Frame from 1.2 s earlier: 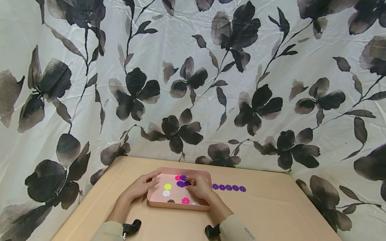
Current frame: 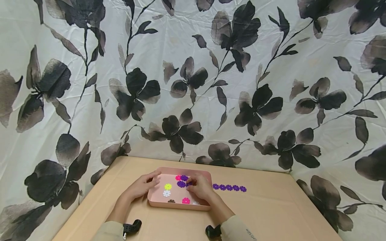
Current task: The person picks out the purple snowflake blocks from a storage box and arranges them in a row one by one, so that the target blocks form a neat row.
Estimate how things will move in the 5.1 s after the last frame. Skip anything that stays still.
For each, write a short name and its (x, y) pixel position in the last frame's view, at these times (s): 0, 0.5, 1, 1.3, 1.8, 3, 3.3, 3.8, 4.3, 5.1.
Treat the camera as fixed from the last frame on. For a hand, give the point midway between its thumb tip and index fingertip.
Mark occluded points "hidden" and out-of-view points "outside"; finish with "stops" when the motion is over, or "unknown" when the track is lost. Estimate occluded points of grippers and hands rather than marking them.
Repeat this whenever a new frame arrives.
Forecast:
purple snowflake block: (189, 183) (202, 170) (214, 169) (223, 168) (236, 169) (250, 186) stops
right hand: (185, 186) (200, 171) (213, 169) (223, 169) (237, 170) (251, 187) (251, 189) (251, 186) (238, 174) (210, 176)

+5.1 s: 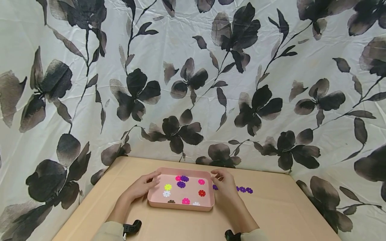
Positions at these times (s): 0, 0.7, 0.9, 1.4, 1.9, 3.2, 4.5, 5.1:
purple snowflake block: (182, 185) (182, 185) (182, 185) (182, 185) (182, 185) (183, 186) (215, 171) (228, 168)
right hand: (210, 176) (191, 182) (188, 182) (178, 185) (179, 189) (180, 189) (215, 172) (229, 169)

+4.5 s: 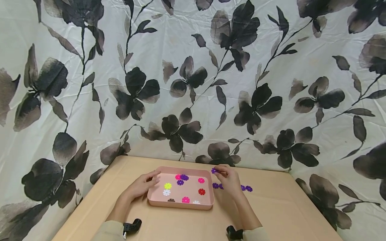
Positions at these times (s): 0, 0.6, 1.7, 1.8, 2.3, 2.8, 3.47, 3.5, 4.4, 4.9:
purple snowflake block: (214, 171) (227, 168) (250, 176) (251, 179) (256, 187) stops
right hand: (214, 171) (228, 169) (252, 178) (253, 180) (257, 188) (257, 185) (229, 169) (228, 169) (194, 174) (187, 177)

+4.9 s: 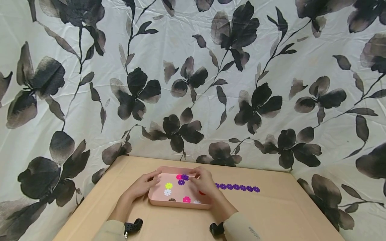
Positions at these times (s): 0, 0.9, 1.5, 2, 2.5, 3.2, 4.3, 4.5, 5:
purple snowflake block: (182, 182) (181, 183) (181, 186) (181, 187) (190, 181) (217, 169) (248, 170) (252, 173) (261, 183)
right hand: (188, 177) (178, 186) (179, 189) (178, 190) (188, 183) (217, 170) (249, 171) (254, 174) (263, 185)

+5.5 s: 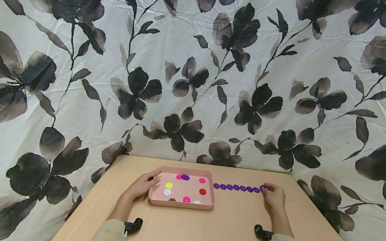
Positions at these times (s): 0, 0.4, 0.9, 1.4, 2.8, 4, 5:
right hand: (264, 189) (264, 190) (262, 177) (243, 165) (188, 177) (185, 180) (185, 180)

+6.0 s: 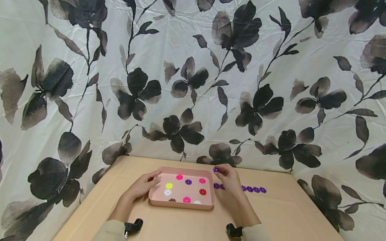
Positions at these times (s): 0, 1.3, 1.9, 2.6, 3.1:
purple snowflake block: (216, 170) (255, 178) (265, 189) (272, 196) (272, 198)
right hand: (214, 171) (255, 179) (265, 190) (273, 197) (274, 198)

